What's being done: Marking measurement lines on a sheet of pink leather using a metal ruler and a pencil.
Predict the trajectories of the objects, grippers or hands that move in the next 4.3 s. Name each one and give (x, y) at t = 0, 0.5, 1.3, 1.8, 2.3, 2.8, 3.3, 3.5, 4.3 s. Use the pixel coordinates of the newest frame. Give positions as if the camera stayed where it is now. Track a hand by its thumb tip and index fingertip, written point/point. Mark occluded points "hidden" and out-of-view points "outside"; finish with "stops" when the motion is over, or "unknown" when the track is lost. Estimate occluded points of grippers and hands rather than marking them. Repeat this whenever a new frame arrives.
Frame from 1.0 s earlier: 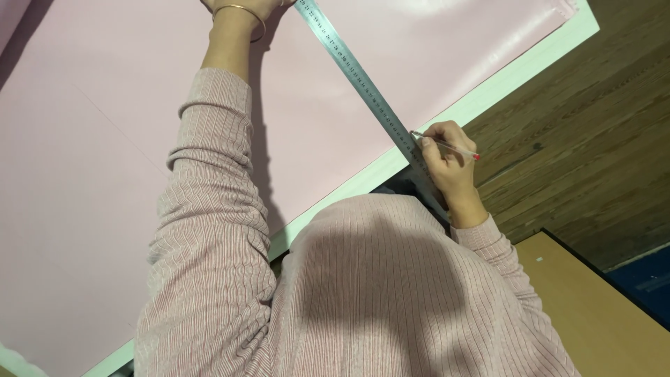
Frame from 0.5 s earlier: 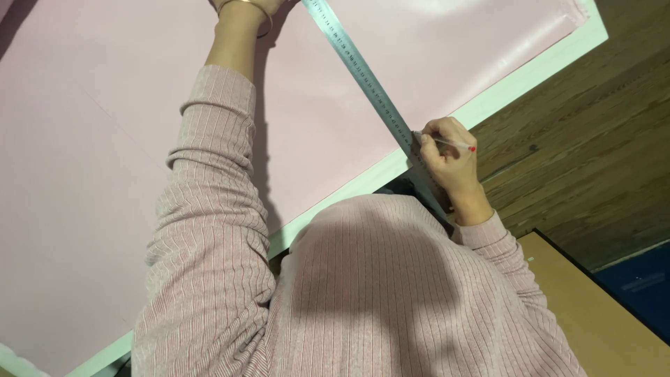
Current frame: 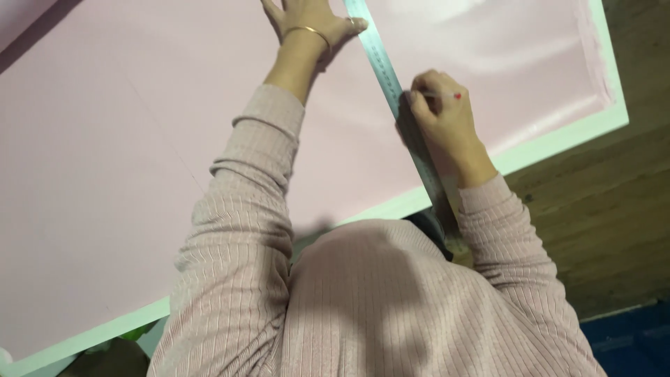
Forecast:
long metal ruler: (406, 126) (389, 106) (409, 163) (386, 218) (332, 275) (321, 237) (382, 173) (396, 165) (391, 156)
slim red-ended pencil: (433, 95) outside (477, 211) (428, 224) (356, 269) (406, 268) (457, 262) (460, 253) (441, 248)
left hand: (367, 24)/outside (371, 56)/outside (314, 71)/(268, 25) (292, 217)/(255, 194) (269, 304)/(238, 299) (244, 204)/(226, 200) (292, 73)/(278, 66) (313, 59)/(296, 49) (337, 62)/(317, 15)
right hand: (413, 92)/(415, 88) outside (463, 219)/(470, 198) (412, 230)/(414, 215) (351, 277)/(339, 269) (387, 271)/(389, 260) (432, 255)/(450, 243) (436, 249)/(455, 240) (424, 239)/(442, 232)

